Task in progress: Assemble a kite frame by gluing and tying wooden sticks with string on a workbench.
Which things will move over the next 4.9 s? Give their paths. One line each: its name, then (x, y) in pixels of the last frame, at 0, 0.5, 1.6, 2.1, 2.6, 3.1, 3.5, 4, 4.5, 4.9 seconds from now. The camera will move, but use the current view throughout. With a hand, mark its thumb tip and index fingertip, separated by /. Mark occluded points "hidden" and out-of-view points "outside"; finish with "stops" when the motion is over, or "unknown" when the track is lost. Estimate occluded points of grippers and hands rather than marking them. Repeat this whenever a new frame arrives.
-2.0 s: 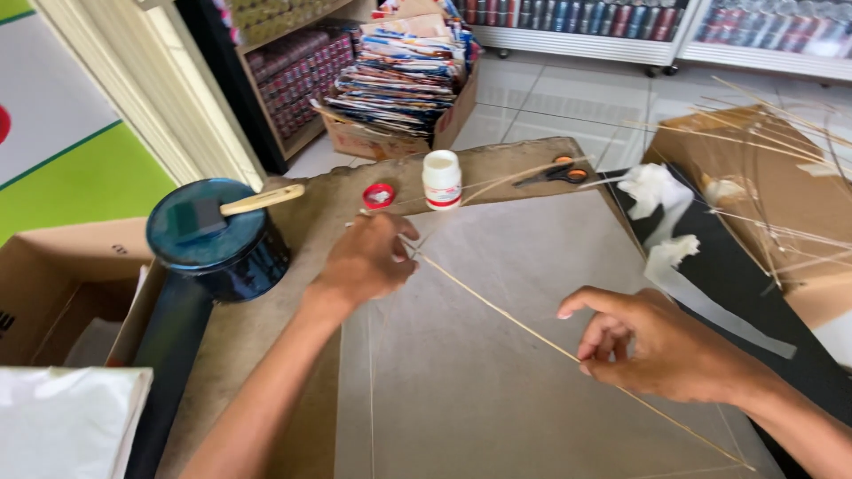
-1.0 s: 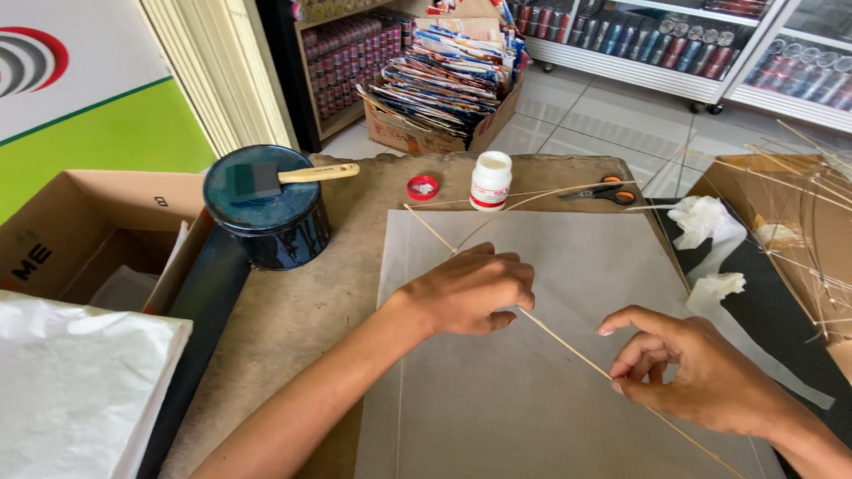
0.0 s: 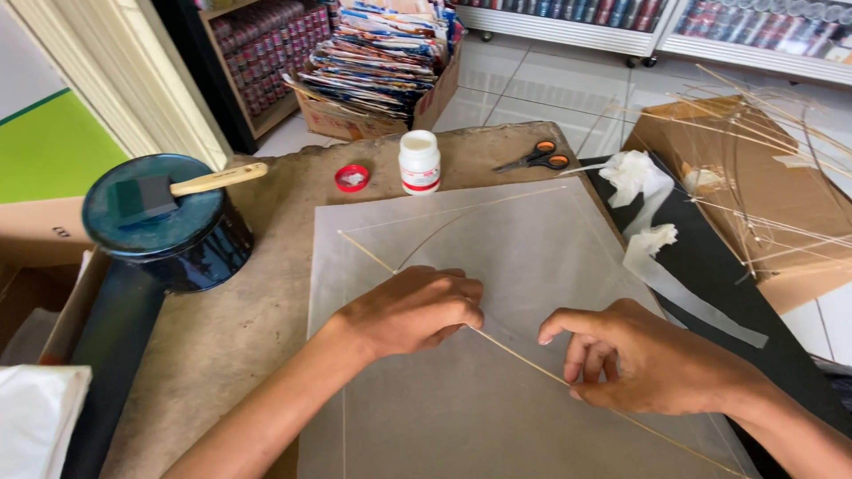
bamboo kite frame with string: (482, 333) (488, 332) (499, 330) (498, 328) (502, 331) stops
left hand: (448, 313)/(467, 328) (448, 312)/(468, 329) (460, 313)/(467, 332) (460, 312)/(487, 328) (471, 318)/(491, 330) (460, 316)/(493, 331) (468, 317)/(493, 329) stops
right hand: (574, 395)/(540, 360) (576, 391)/(541, 356) (598, 393)/(530, 329) (598, 391)/(557, 354) (607, 392)/(564, 358) stops

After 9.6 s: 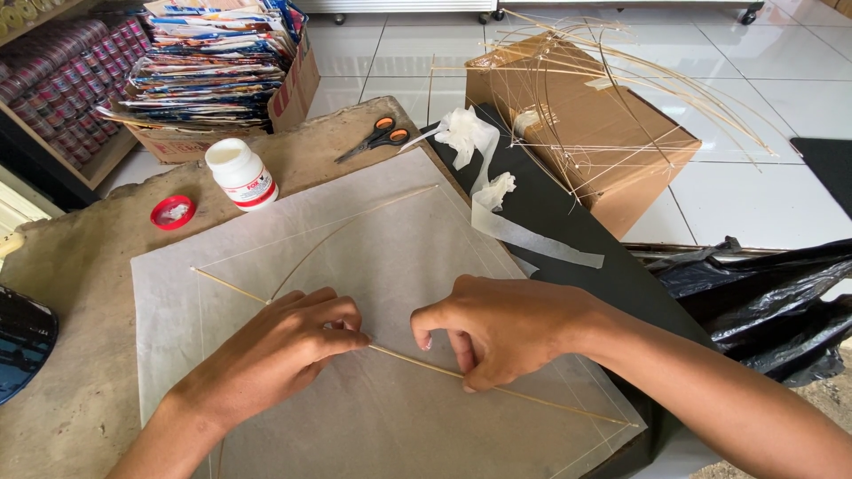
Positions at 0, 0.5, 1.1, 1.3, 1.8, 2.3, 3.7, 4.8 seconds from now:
left hand: (324, 340)/(367, 346) (329, 340)/(366, 347) (327, 340)/(367, 346) (325, 340)/(367, 346) (332, 339)/(361, 349) (331, 339)/(364, 347) (324, 345)/(368, 351) (356, 340)/(370, 337)
right hand: (474, 381)/(437, 354) (474, 381)/(438, 354) (477, 379)/(438, 356) (477, 381)/(437, 355) (479, 379)/(440, 355) (477, 383)/(439, 359) (477, 384)/(437, 364) (472, 383)/(418, 376)

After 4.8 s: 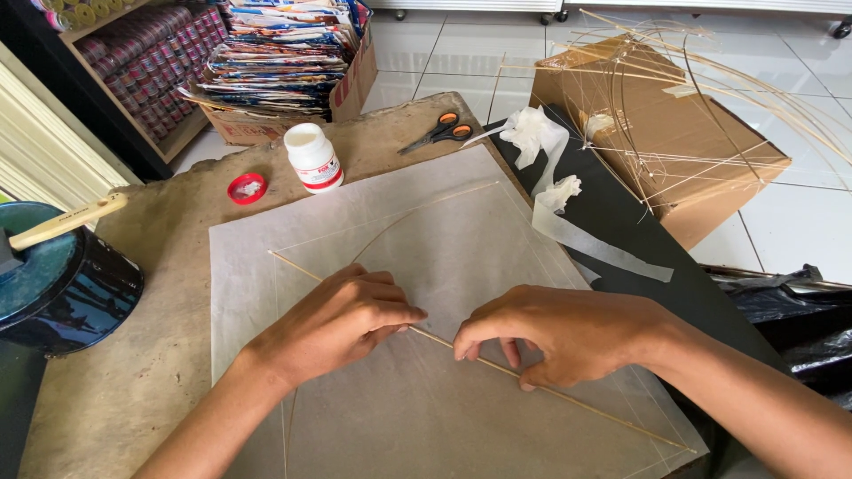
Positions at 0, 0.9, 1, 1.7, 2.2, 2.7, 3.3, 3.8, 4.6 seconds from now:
bamboo kite frame with string: (431, 337) (429, 337) (431, 337) (432, 336) (432, 335) (431, 334) (428, 329) (428, 323) (410, 306)
left hand: (408, 324)/(422, 323) (403, 330)/(423, 315) (405, 331)/(425, 315) (417, 338)/(445, 309) (416, 354)/(457, 320) (419, 359)/(460, 326) (423, 355)/(456, 324) (461, 364)/(500, 335) (479, 365)/(523, 350)
right hand: (523, 380)/(468, 367) (523, 385)/(461, 365) (526, 386)/(464, 366) (522, 388)/(466, 367) (522, 387)/(477, 375) (523, 382)/(496, 378) (572, 407)/(539, 395) (583, 413)/(550, 396) (568, 390)/(559, 387)

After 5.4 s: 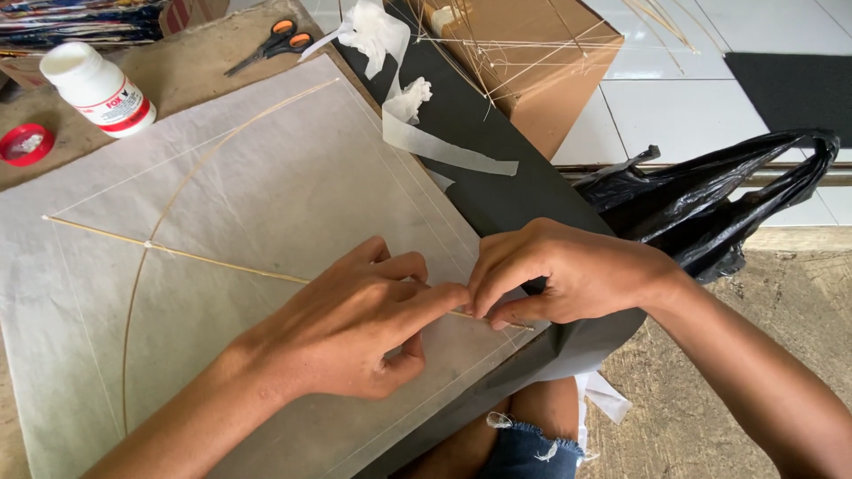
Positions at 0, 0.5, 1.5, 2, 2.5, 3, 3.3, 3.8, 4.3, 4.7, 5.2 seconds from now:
bamboo kite frame with string: (282, 277) (279, 275) (275, 275) (283, 280) (280, 298) (311, 320) (323, 326) (317, 323) (330, 325) (335, 322) (325, 314)
left hand: (402, 333)/(456, 308) (414, 331)/(461, 311) (414, 343)/(472, 311) (398, 348)/(449, 314) (337, 360)/(380, 327) (338, 336)/(342, 337) (335, 347)/(333, 339) (335, 328)/(322, 345) (342, 319)/(328, 338) (121, 212)/(128, 233) (138, 224)/(122, 242)
right hand: (489, 330)/(476, 324) (494, 332)/(480, 317) (500, 333)/(488, 326) (497, 336)/(479, 337) (457, 341)/(446, 350) (428, 353)/(417, 369) (420, 356)/(412, 366) (412, 350)/(409, 364) (405, 348)/(408, 356) (394, 358)/(405, 350) (366, 344)/(367, 339)

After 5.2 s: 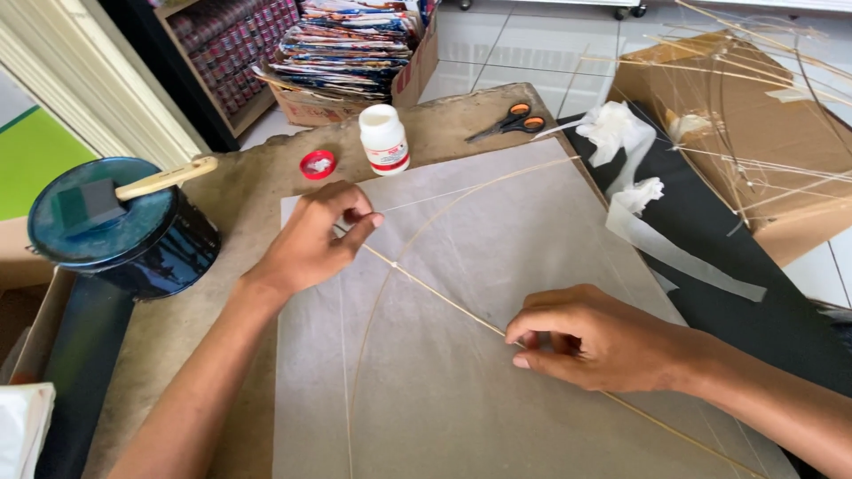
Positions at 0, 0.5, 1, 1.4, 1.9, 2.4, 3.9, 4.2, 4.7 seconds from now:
bamboo kite frame with string: (489, 326) (464, 325) (464, 321) (475, 323) (471, 319) (476, 321) (475, 318) (465, 315) (456, 314)
left hand: (379, 220)/(367, 229) (371, 241)/(365, 232) (341, 228)/(356, 215) (321, 231)/(352, 210) (331, 228)/(354, 199) (334, 229)/(355, 206) (364, 235)/(353, 192) (368, 241)/(359, 198) (364, 243)/(358, 204)
right hand: (519, 362)/(518, 359) (454, 308)/(445, 299) (421, 270)/(394, 271) (423, 264)/(402, 266) (422, 277)/(396, 275) (441, 301)/(418, 294) (474, 335)/(452, 305) (468, 328)/(448, 304) (420, 297)/(391, 243)

